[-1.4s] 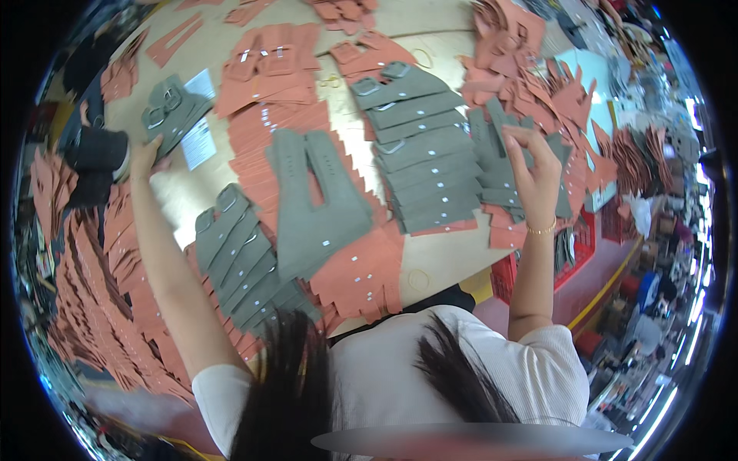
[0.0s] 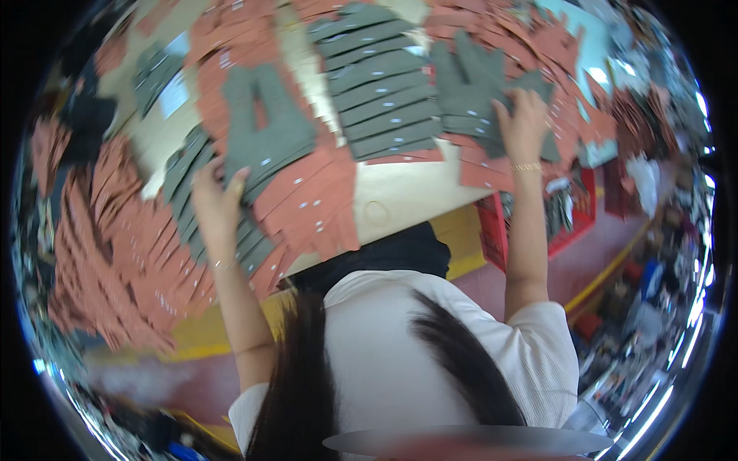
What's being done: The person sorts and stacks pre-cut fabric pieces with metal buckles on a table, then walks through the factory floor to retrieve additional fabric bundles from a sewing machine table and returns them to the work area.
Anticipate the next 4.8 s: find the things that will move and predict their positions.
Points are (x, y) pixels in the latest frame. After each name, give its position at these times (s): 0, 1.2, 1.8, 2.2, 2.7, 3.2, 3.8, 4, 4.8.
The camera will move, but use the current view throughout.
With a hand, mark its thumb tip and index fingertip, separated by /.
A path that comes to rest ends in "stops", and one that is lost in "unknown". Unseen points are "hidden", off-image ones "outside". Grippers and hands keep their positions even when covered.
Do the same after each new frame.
left hand: (244, 171)/(220, 159) (233, 159)/(225, 169) (234, 159)/(226, 170) (235, 158)/(224, 169) (234, 156)/(222, 166) (233, 158)/(225, 167) (232, 159)/(209, 156) (367, 137)/(346, 89) (474, 104)/(483, 89)
right hand: (499, 103)/(511, 96) (486, 89)/(498, 78) (477, 75)/(492, 69) (488, 68)/(502, 67) (502, 134)/(516, 134) (494, 103)/(505, 104) (506, 132)/(521, 116) (511, 125)/(523, 119) (497, 124)/(507, 117)

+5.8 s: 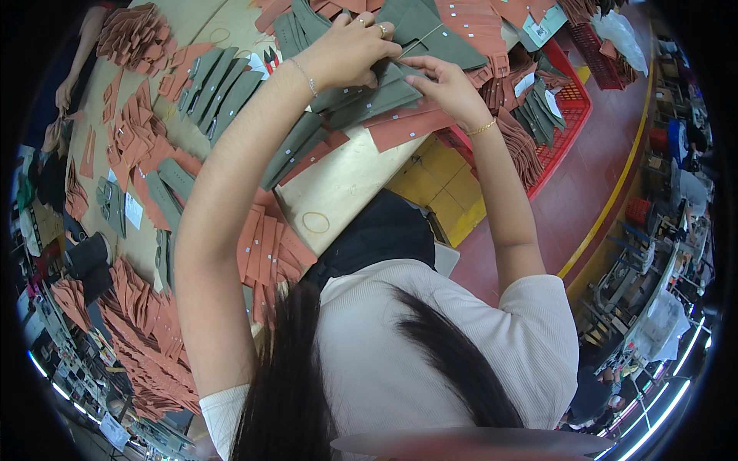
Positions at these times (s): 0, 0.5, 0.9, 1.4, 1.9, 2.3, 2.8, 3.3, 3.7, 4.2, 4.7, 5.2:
green perforated strap piece: hidden hidden hidden hidden (399, 107) (399, 107) (393, 110) (498, 155) (158, 200) (201, 210) stops
left hand: (367, 74)/(388, 53) (369, 70)/(373, 57) (375, 73)/(384, 58) (399, 70)/(408, 67) (369, 71)/(397, 63) (368, 72)/(397, 61) (368, 71)/(389, 57) (358, 81)/(367, 43) (195, 242)/(182, 240) (172, 247)/(187, 240) (190, 238)/(196, 238) (190, 239)/(195, 238)
right hand: (409, 79)/(400, 66) (414, 97)/(405, 76) (411, 102)/(418, 86) (432, 104)/(436, 67) (438, 119)/(433, 96) (454, 105)/(459, 80) (413, 101)/(407, 91) (549, 124)/(533, 115) (196, 178)/(183, 156) (228, 191)/(219, 177) (228, 146)/(230, 137) (272, 75)/(242, 87)

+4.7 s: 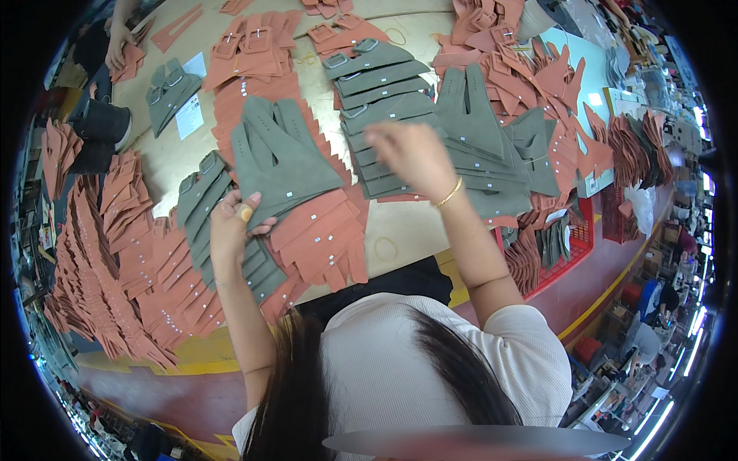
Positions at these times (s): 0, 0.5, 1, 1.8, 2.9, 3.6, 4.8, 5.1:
green piece with metal buckle: (386, 112) (386, 112) (385, 133) (279, 169) (267, 140) (267, 150) hidden hidden
green piece with metal buckle: hidden hidden hidden (222, 232) (222, 232) (213, 260) (162, 105) (176, 98)
left hand: (257, 190)/(256, 194) (256, 191)/(254, 192) (256, 190)/(258, 191) (264, 182)/(274, 183) (296, 190)/(290, 183) (288, 171)/(258, 168) (128, 129)/(134, 112) (162, 110)/(166, 114)
right hand: (372, 139)/(371, 131) (429, 109)/(397, 97) (416, 144)/(412, 142) (316, 194)/(311, 191) (226, 211)/(225, 209) (227, 258)/(227, 251) (382, 125)/(387, 124) (421, 127)/(426, 126)

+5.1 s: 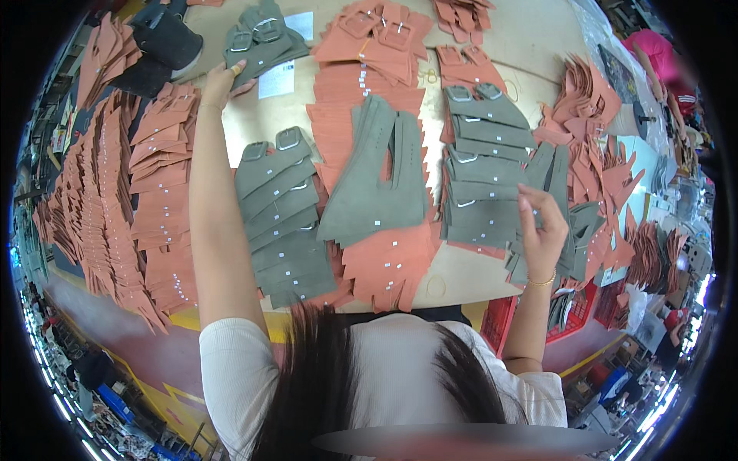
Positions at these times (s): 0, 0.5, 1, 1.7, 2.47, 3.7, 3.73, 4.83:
green perforated strap piece: hidden hidden (551, 260) (541, 240) (517, 178) (389, 178) (388, 176) hidden
left hand: (243, 54)/(243, 60) (333, 181)/(321, 156) (335, 193)/(318, 172) (335, 188)/(325, 178) (329, 183)/(339, 192) (346, 196)/(352, 189) (346, 194)/(353, 189) (374, 194)/(364, 178)
right hand: (522, 201)/(525, 201) (548, 232)/(549, 230) (583, 275)/(585, 271) (561, 255)/(569, 252) (578, 225)/(585, 215) (515, 147)/(517, 138) (514, 145)/(516, 135) (265, 224)/(253, 220)

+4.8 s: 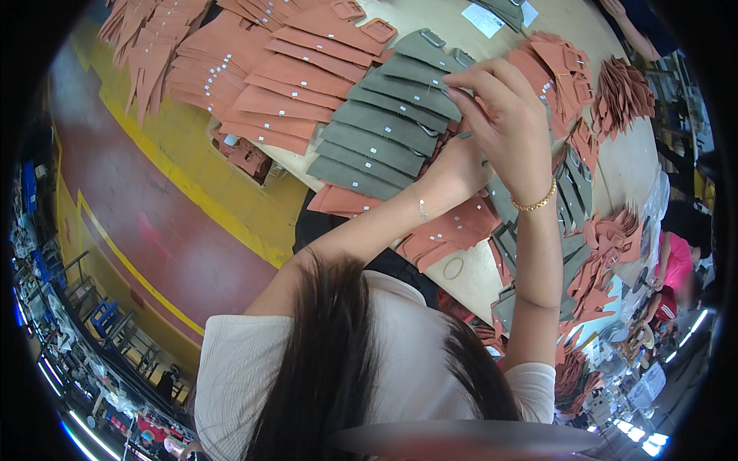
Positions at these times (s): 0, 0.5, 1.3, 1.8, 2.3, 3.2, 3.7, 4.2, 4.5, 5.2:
green piece with metal buckle: (383, 122) (371, 114) (498, 155) (531, 8) outside (498, 4) stops
green perforated strap piece: hidden hidden hidden hidden hidden (528, 307) (529, 304) (571, 312) (621, 338) (494, 145)
left hand: (495, 160)/(494, 142) (494, 165)/(482, 140) (504, 148)/(485, 140) outside outside (466, 119)/(461, 94) (461, 118)/(451, 93) (485, 132)/(470, 125) (482, 119)/(462, 130) (478, 133)/(463, 127)
right hand: (455, 94)/(454, 80) (396, 128)/(399, 116) (489, 193)/(496, 191) (559, 235)/(564, 232) (577, 316)/(581, 314) (538, 336)/(540, 335) (533, 320)/(531, 319) (575, 318)/(570, 323) (614, 339)/(622, 341) (508, 196)/(519, 183)

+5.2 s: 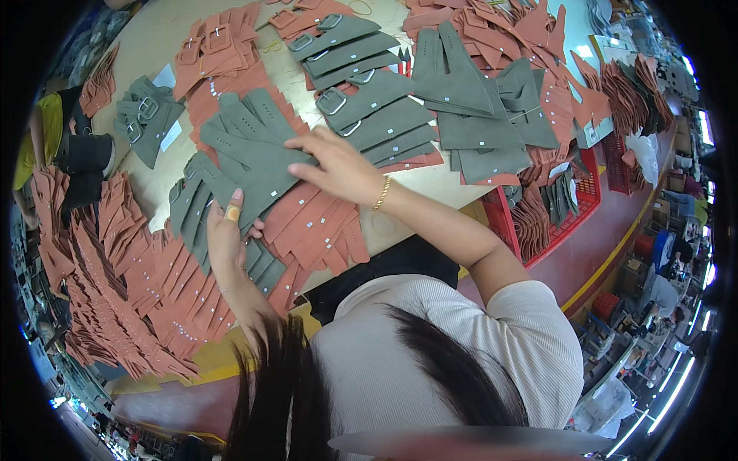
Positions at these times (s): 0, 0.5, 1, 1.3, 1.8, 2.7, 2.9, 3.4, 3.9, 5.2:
green piece with metal buckle: (355, 69) (355, 69) (355, 69) (355, 69) (350, 71) (247, 185) (257, 174) (214, 133) (233, 160) (230, 151)
green piece with metal buckle: hidden hidden hidden hidden hidden (214, 248) (214, 248) (214, 248) (212, 258) (188, 321)
left hand: (236, 187)/(240, 188) (238, 190)/(238, 187) (239, 189)/(238, 185) (240, 188)/(240, 185) (242, 187)/(243, 183) (208, 203)/(254, 180) (245, 182)/(259, 177) (263, 181)/(257, 174) (269, 180)/(257, 174) (253, 184)/(239, 176)
right hand: (303, 161)/(296, 141) (417, 136)/(418, 125) (409, 163)/(407, 159) (409, 159)/(408, 154) (382, 70)/(380, 64) (295, 156)/(277, 163) (315, 168)/(302, 171) (209, 213)/(202, 212) (231, 245)/(233, 241) (195, 299)/(193, 284)

